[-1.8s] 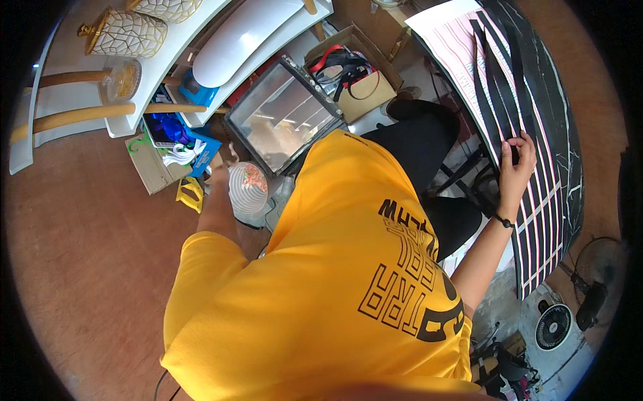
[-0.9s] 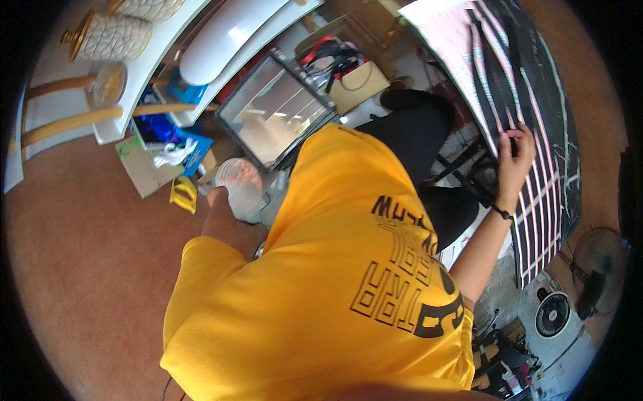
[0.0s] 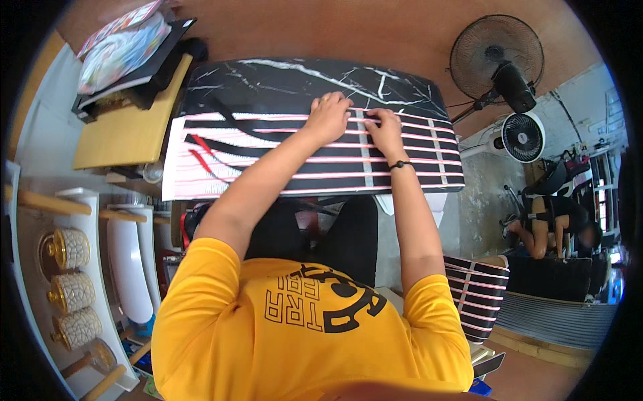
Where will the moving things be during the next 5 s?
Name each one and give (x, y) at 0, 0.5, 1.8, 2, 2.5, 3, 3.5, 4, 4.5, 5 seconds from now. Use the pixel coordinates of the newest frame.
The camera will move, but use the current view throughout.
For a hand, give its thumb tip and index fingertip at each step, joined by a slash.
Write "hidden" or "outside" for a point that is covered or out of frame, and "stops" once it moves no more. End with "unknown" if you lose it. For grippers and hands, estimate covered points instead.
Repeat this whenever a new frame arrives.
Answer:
tape strip with red marks: (365, 150) (365, 150) (365, 150) (365, 150) (365, 150) (365, 150) (365, 150) (334, 161) stops
black and red lanyard strap: (296, 117) (298, 122) (321, 120) (344, 120) (352, 106) (351, 102) (334, 95) (316, 86) stops
bunch of black lanyard straps: (327, 166) (327, 166) (327, 166) (327, 166) (327, 166) (327, 166) (327, 166) (327, 166) (327, 166) (316, 135)
left hand: (348, 116)/(350, 105) (346, 121)/(344, 108) (352, 111)/(350, 103) (337, 130)/(334, 119) (339, 108)/(338, 106) (340, 101)/(339, 98) (323, 98)/(334, 84) (317, 121)/(317, 118) (312, 140)/(313, 140) (310, 161)/(310, 159)
right hand: (367, 121)/(371, 113) (356, 119)/(363, 112) (351, 122)/(353, 120) (348, 125)/(356, 111) (343, 132)/(362, 97) (343, 131)/(363, 94) (332, 137)/(352, 95) (329, 131)/(332, 118) (330, 126)/(331, 123) (334, 135)/(335, 135)

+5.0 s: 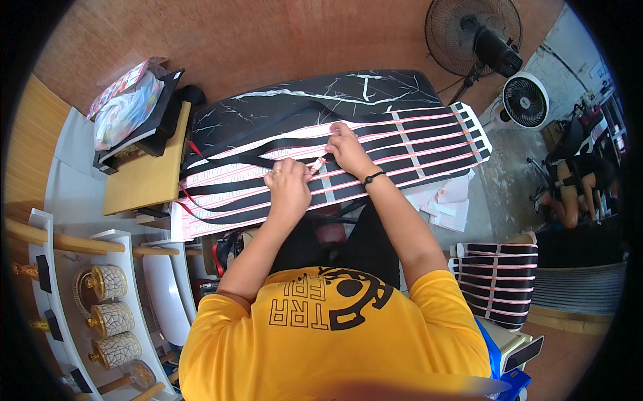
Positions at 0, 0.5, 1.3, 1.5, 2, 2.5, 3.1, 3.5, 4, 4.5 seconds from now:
white paper sheet with pink printed stripes: (328, 168) (326, 168) (325, 168) (324, 169) (327, 157) (325, 155) (316, 153) stops
tape strip with red marks: (323, 174) (325, 175) (317, 204) (310, 202) (320, 230) (246, 267) (228, 339) (277, 370) hidden hidden
bunch of black lanyard straps: (296, 152) (299, 157) (299, 166) (297, 166) (306, 166) (306, 161) (279, 153) (274, 148) (278, 149) (279, 146)
left hand: (306, 176)/(305, 174) (292, 180)/(290, 180) (297, 227)/(296, 225) (279, 223)/(278, 222) (280, 255)/(277, 255) (214, 283)/(212, 282) (232, 351)/(235, 349) (277, 371)/(277, 375) (281, 375)/(285, 376) (283, 378)/(284, 379)
right hand: (327, 148)/(329, 147) (331, 152)/(331, 152) (333, 171)/(338, 163) (334, 173)/(335, 169) (328, 167)/(334, 162) (329, 160)/(334, 149) (346, 150)/(347, 144) (349, 147)/(350, 139) stops

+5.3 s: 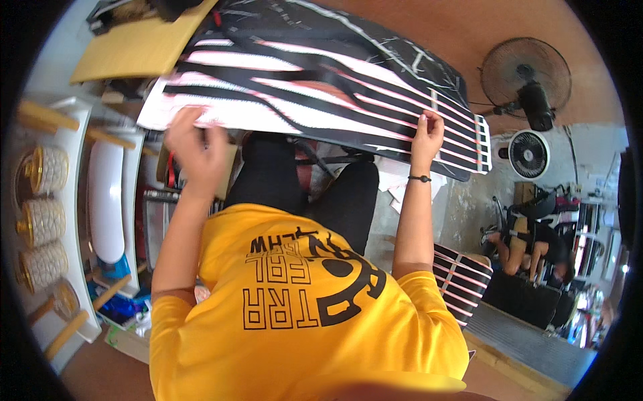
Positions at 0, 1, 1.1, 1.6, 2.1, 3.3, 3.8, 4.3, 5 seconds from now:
white paper sheet with pink printed stripes: (332, 100) (347, 116) (347, 117) (351, 116) (351, 116) (361, 114) (351, 117) stops
tape strip with red marks: (434, 102) (434, 102) (434, 102) (434, 102) (434, 102) (434, 102) (434, 102) (440, 130) (453, 138)
black and red lanyard strap: (316, 42) (316, 42) (316, 42) (328, 31) (331, 31) (353, 20) (369, 21) stops
bunch of black lanyard straps: (311, 78) (318, 84) (319, 84) (372, 113) (372, 113) (372, 113) (372, 113) (372, 113) (346, 87)
left hand: (214, 123)/(201, 109) (376, 114)/(378, 91) (377, 114)/(379, 92) (418, 88)/(413, 84) (413, 90)/(409, 88) (407, 67)/(416, 63) (407, 89)/(408, 89) (409, 93)/(410, 91) (400, 114)/(401, 111)
right hand: (422, 115)/(424, 112) (409, 98)/(416, 90) (409, 98)/(417, 91) (407, 97)/(420, 97) (408, 93)/(416, 95) (408, 101)/(430, 85) (411, 105)/(419, 99) (413, 104)/(417, 100) (415, 97)/(414, 94)

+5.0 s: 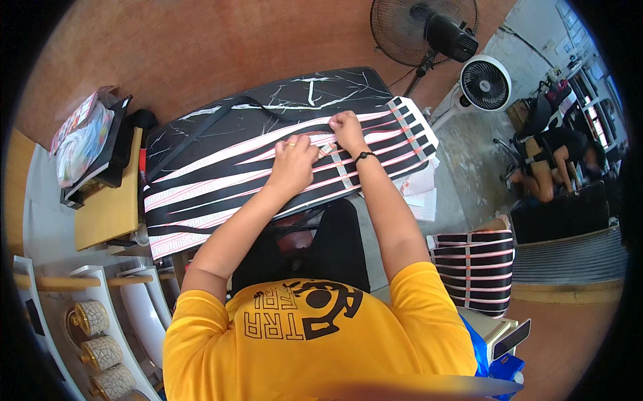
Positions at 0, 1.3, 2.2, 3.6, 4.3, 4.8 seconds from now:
tape strip with red marks: (339, 165) (330, 182) (332, 211) (357, 217) (335, 213) (314, 209)
bunch of black lanyard straps: (256, 167) (288, 149) (290, 149) (288, 151) (288, 149) (285, 167)
left hand: (314, 157)/(314, 155) (304, 208)/(305, 205) (307, 247)/(308, 245) (364, 269)/(363, 269) (381, 258)/(394, 249) (279, 180)/(266, 156)
right hand: (332, 124)/(330, 121) (348, 143)/(345, 140) (353, 175)/(355, 169) (354, 174)/(356, 169) (354, 175)/(357, 171) (339, 159)/(340, 150)

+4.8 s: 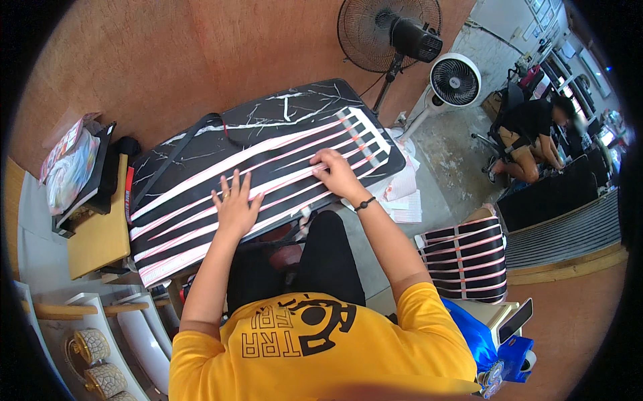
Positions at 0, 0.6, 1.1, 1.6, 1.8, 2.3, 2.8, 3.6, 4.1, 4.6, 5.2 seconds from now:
white paper sheet with pink printed stripes: (263, 188) (260, 188) (274, 190) (277, 185) (274, 185) (275, 184) (274, 187) (276, 181) (276, 184) (276, 183) (268, 183)
tape strip with red marks: (358, 138) (358, 138) hidden hidden hidden hidden hidden (355, 102) (356, 105) (359, 108) (363, 112)
bunch of black lanyard straps: (266, 182) (270, 177) (290, 173) stops
left hand: (262, 195)/(247, 174) (262, 186)/(249, 162) (331, 116)/(328, 116) (336, 118)/(329, 121) (335, 117)/(329, 121) (335, 117)/(331, 119) (328, 123)/(327, 119) (313, 93)/(316, 89) (333, 121)/(337, 109) (334, 115)/(329, 102) (330, 125)/(323, 126)
right hand: (317, 170)/(317, 161) (334, 122)/(346, 119) (334, 124)/(342, 123) (334, 122)/(343, 120) (332, 123)/(341, 121) (337, 122)/(340, 119) (336, 130)/(341, 120) (336, 134)/(341, 119) (337, 133)/(343, 120) (336, 124)/(337, 120) (339, 126)/(337, 121)

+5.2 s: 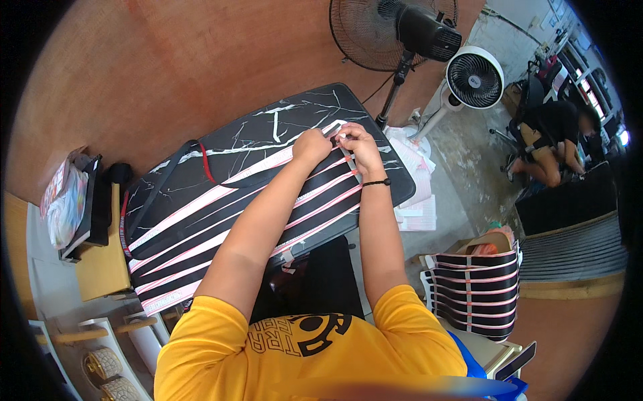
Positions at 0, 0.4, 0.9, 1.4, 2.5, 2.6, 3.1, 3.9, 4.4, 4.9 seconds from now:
white paper sheet with pink printed stripes: (261, 211) (250, 217) (252, 213) (254, 216) (255, 220) stops
tape strip with red marks: (350, 160) (357, 167) (350, 159) (355, 167) (360, 173) (360, 174) (361, 171) (372, 174) (397, 186) (403, 157)
left hand: (329, 140)/(322, 140) (316, 135)/(312, 133) (342, 151)/(326, 150) (328, 159)/(323, 154) (337, 166)/(336, 162) (335, 165)/(335, 161) (334, 151)/(340, 147) (342, 175)/(343, 168) (336, 166)/(332, 154) (345, 173)/(357, 167)
right hand: (339, 142)/(337, 136) (355, 129)/(356, 125) (345, 130)/(343, 126) (357, 149)/(356, 148) (380, 138)/(377, 140) (383, 138)/(380, 140) (387, 141)/(384, 141) (410, 168)/(410, 169) (422, 180)/(429, 184) (406, 171)/(417, 166)

